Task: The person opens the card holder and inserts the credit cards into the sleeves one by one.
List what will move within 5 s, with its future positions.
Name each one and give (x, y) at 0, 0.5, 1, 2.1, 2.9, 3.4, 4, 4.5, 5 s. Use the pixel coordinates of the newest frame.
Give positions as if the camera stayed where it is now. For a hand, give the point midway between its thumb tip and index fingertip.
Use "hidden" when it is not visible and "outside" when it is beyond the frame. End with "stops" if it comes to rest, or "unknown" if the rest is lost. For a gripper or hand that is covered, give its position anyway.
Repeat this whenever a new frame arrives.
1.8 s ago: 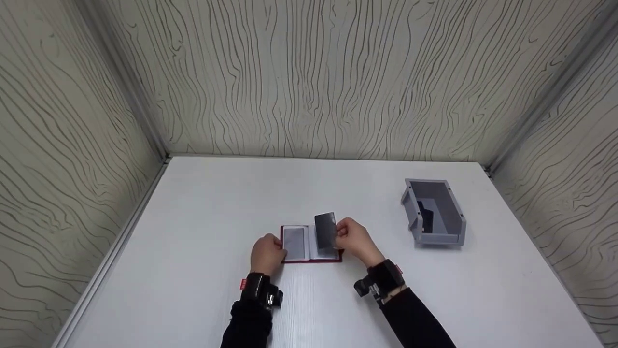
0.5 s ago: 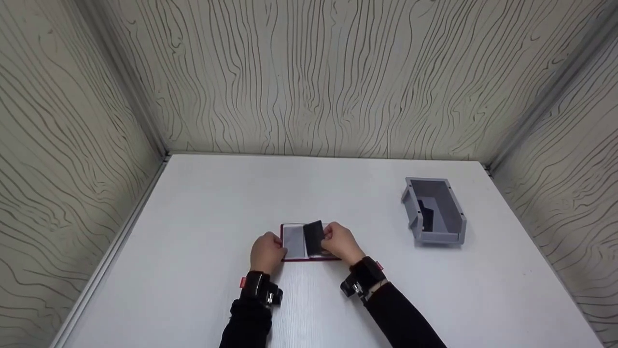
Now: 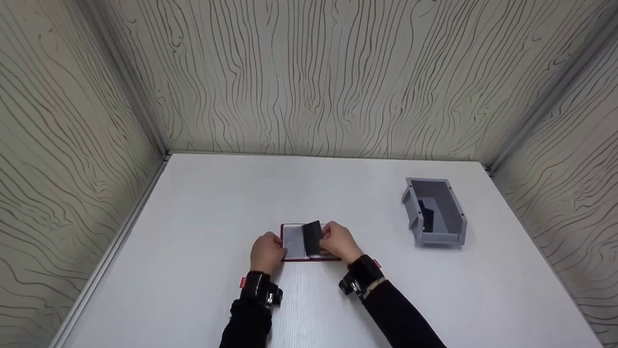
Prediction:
black credit card: (312, 238) (308, 239) (302, 240) (296, 241) stops
right hand: (331, 248) (326, 248) (322, 249) (316, 250) (317, 251) (324, 240) (331, 234) stops

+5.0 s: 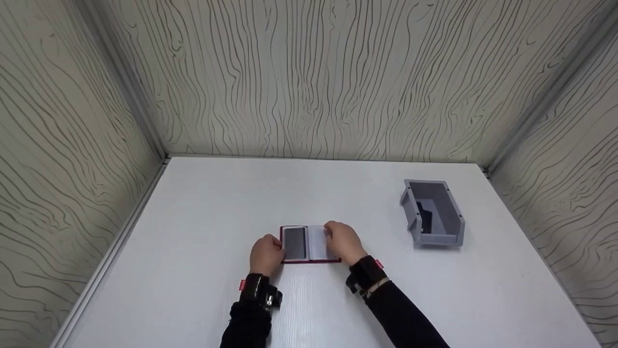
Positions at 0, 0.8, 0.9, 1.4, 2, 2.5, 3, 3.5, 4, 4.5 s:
right hand: (333, 240) (333, 242) (333, 242) (332, 243) (324, 247) (319, 248) (315, 251) (312, 252) stops

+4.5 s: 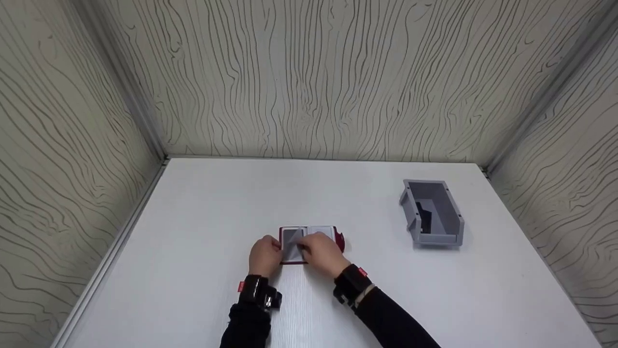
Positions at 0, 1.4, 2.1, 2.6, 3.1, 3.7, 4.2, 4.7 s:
right hand: (308, 255) (308, 258) (309, 257) (309, 259) (311, 258) (320, 251) (336, 244) (365, 237)

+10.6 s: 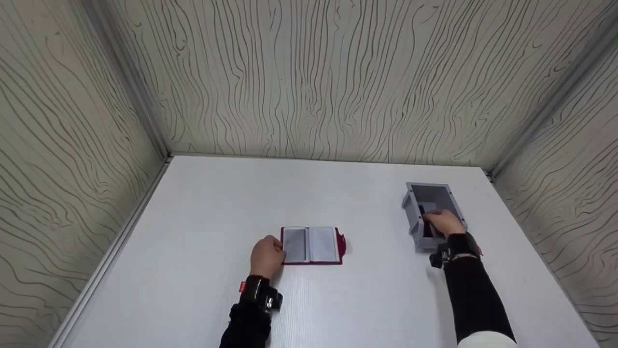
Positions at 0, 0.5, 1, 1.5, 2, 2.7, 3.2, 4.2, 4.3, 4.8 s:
black credit card: (427, 222) (427, 222) (427, 222) (425, 220) (423, 215) (421, 213) (424, 212) (436, 197) (435, 195) (421, 190)
right hand: (434, 223) (430, 222) (433, 221) (434, 219) (433, 219) (432, 222) (439, 222) (451, 211) (451, 210) (438, 204)

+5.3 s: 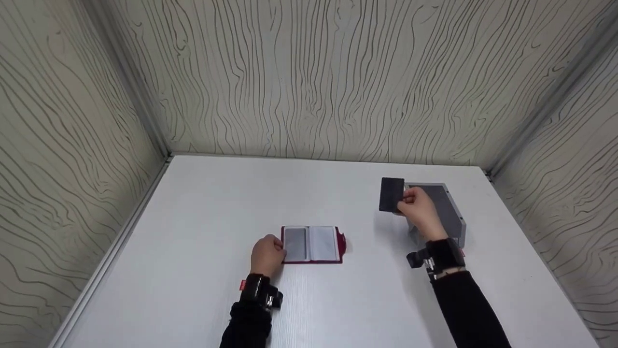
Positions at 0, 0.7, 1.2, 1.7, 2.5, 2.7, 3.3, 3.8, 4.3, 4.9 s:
black credit card: (391, 195) (359, 210) (345, 220) (335, 229) (326, 235) (322, 237) (317, 241) (314, 243) (311, 242) (305, 242)
right hand: (410, 209) (377, 223) (364, 233) (353, 239) (343, 246) (340, 247) (335, 250) (332, 251) (329, 251) (324, 252)

